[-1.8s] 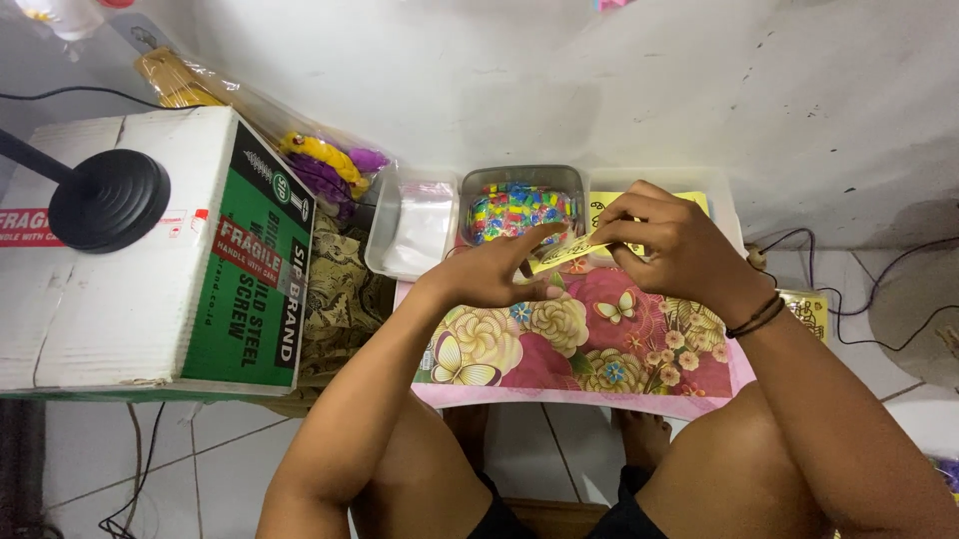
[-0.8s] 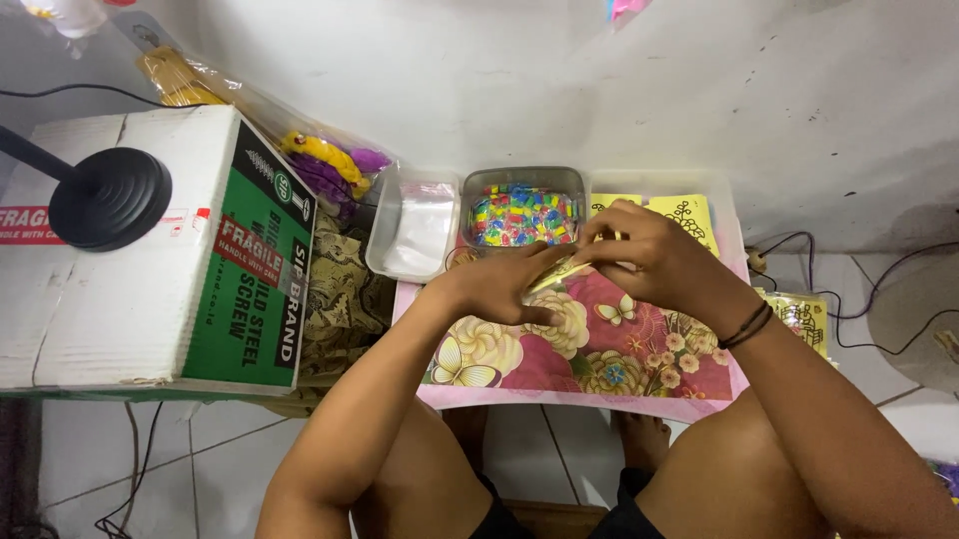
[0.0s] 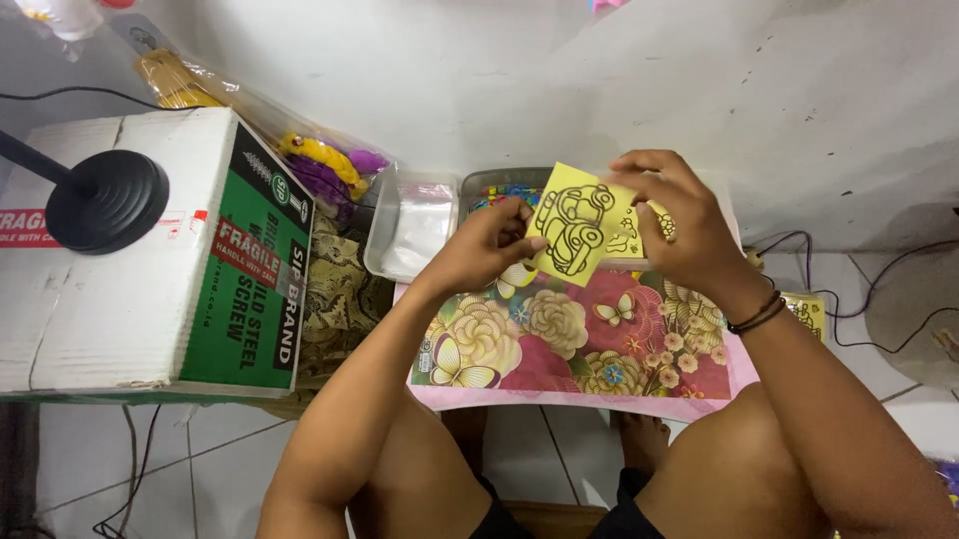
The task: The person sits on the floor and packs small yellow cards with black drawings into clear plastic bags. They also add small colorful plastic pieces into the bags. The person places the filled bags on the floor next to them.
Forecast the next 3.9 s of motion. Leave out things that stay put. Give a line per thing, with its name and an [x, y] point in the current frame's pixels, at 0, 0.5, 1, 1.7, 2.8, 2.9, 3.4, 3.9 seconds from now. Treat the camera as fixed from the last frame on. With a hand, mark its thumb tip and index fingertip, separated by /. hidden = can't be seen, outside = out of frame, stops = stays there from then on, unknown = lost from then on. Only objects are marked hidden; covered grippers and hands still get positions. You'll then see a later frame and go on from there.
yellow card with car drawing: [578, 223] [571, 244] [563, 270] [555, 283] [567, 192] [567, 191] [577, 203] [578, 210]
clear plastic bag: [548, 277] [553, 280] [557, 280] [564, 268] [588, 185] [590, 185] [602, 196] [601, 206]
left hand: [540, 243]/[533, 232] [546, 244]/[538, 235] [552, 242]/[544, 233] [560, 220]/[556, 209] [525, 206]/[534, 171] [525, 203]/[532, 170] [533, 213]/[544, 183] [528, 217]/[540, 188]
right hand: [645, 203]/[605, 183] [606, 228]/[597, 196] [602, 240]/[590, 225] [598, 261]/[581, 233] [620, 199]/[626, 152] [621, 203]/[629, 157] [625, 186]/[624, 198] [625, 198]/[637, 218]

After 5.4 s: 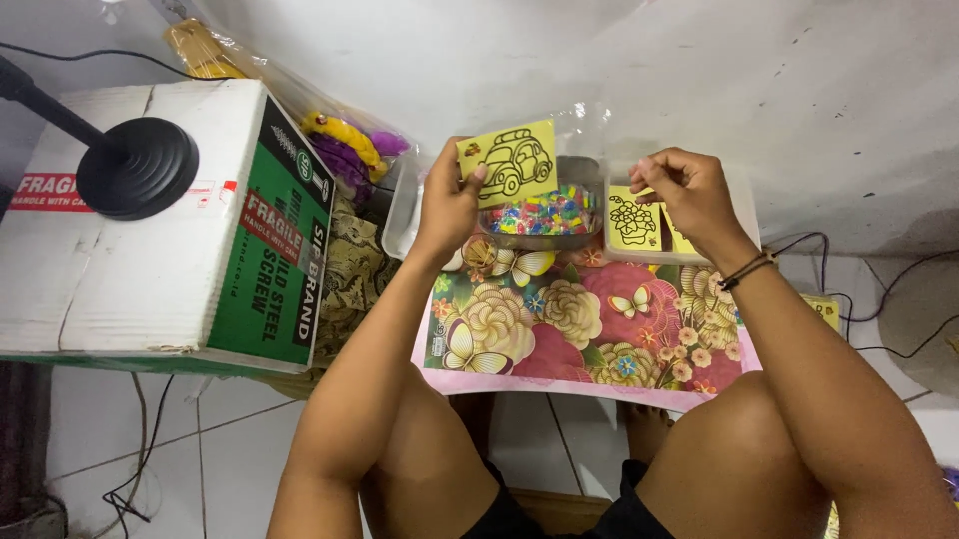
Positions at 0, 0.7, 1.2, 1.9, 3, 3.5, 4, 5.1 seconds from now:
yellow card with car drawing: [508, 163] [514, 186] [515, 187] [514, 187] [536, 189] [563, 198] [561, 195] [571, 234]
clear plastic bag: [532, 156] [532, 186] [531, 186] [532, 186] [557, 187] [589, 194] [593, 190] [603, 234]
strip of small colorful plastic pieces: hidden hidden hidden hidden [661, 173] [637, 176] [643, 179] [591, 214]
left hand: [479, 168]/[482, 142] [491, 186]/[500, 165] [487, 187]/[500, 165] [487, 186]/[500, 165] [505, 187]/[513, 163] [530, 204]/[540, 170] [531, 195]/[541, 160] [557, 224]/[560, 198]
right hand: [642, 161]/[637, 177] [568, 255]/[555, 228] [577, 235]/[578, 230] [587, 251]/[568, 226] [657, 173]/[655, 155] [635, 182]/[649, 164] [646, 180]/[665, 152] [580, 224]/[602, 216]

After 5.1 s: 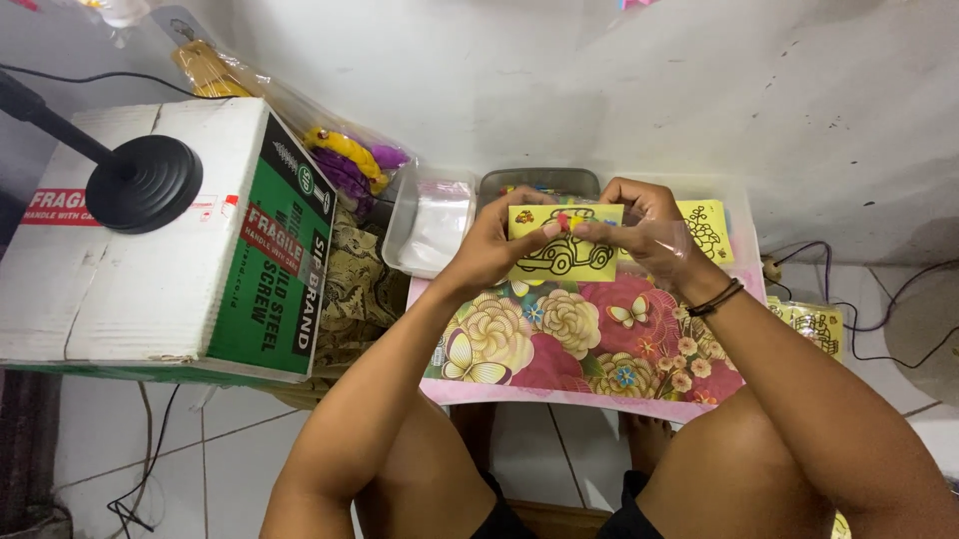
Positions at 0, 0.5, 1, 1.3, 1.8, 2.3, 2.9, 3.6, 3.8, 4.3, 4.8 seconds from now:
yellow card with car drawing: [565, 243] [577, 244] [583, 237] [586, 240] [551, 216] [515, 196] [518, 202] [524, 207] [527, 207] [528, 209] [521, 201]
clear plastic bag: [596, 243] [608, 240] [614, 233] [615, 236] [577, 215] [540, 193] [541, 198] [547, 203] [550, 203] [551, 206] [544, 196]
strip of small colorful plastic pieces: [584, 223] [577, 219] [572, 210] [571, 211] [535, 187] [497, 169] [501, 175] [507, 179] [510, 178] [512, 181] [502, 173]
left hand: [551, 232]/[554, 207] [557, 236]/[559, 218] [551, 224]/[558, 221] [553, 223]/[561, 226] [519, 196]/[526, 202] [483, 177]/[496, 181] [488, 180]/[498, 194] [492, 183]/[502, 198] [495, 183]/[503, 198] [496, 187]/[507, 198] [486, 176]/[501, 181]
right hand: [573, 233]/[595, 225] [598, 228]/[606, 219] [595, 218]/[605, 215] [597, 212]/[605, 213] [598, 191]/[598, 223] [528, 257]/[517, 257] [517, 305]/[493, 284] [508, 298]/[511, 301] [503, 297]/[506, 298] [495, 279]/[495, 280] [522, 241]/[529, 244]

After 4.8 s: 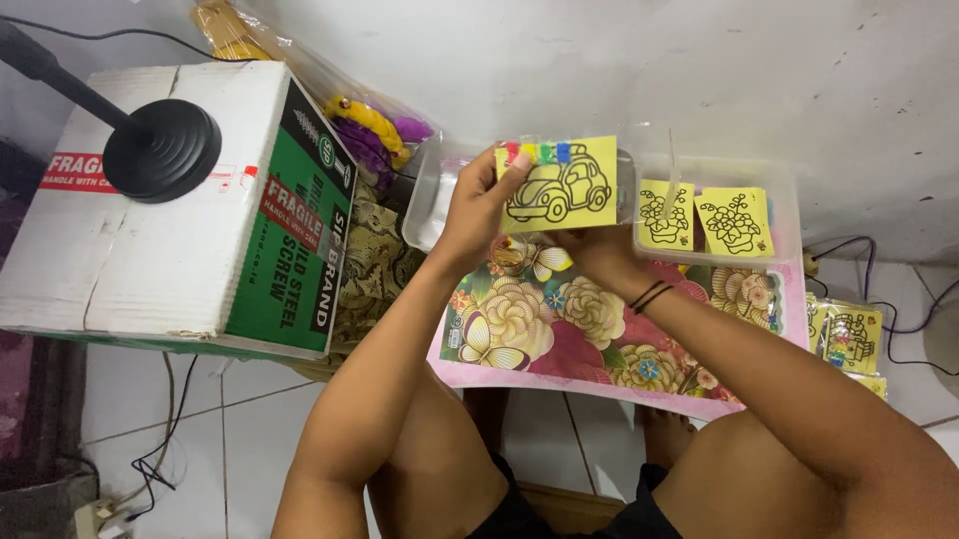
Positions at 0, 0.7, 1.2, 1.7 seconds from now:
yellow card with car drawing: [557, 184] [558, 175] [602, 208] [617, 220]
clear plastic bag: [583, 180] [588, 168] [637, 202] [652, 219]
strip of small colorful plastic pieces: [539, 153] [535, 143] [583, 173] [598, 185]
small thin stick: hidden [713, 155] [684, 186] [650, 220]
left hand: [522, 156]/[538, 162] [518, 152]/[533, 157] [556, 181]/[569, 189] [566, 194]/[579, 207]
right hand: [552, 226]/[559, 229] [729, 157]/[732, 159] [671, 203]/[671, 187] [655, 239]/[650, 224]

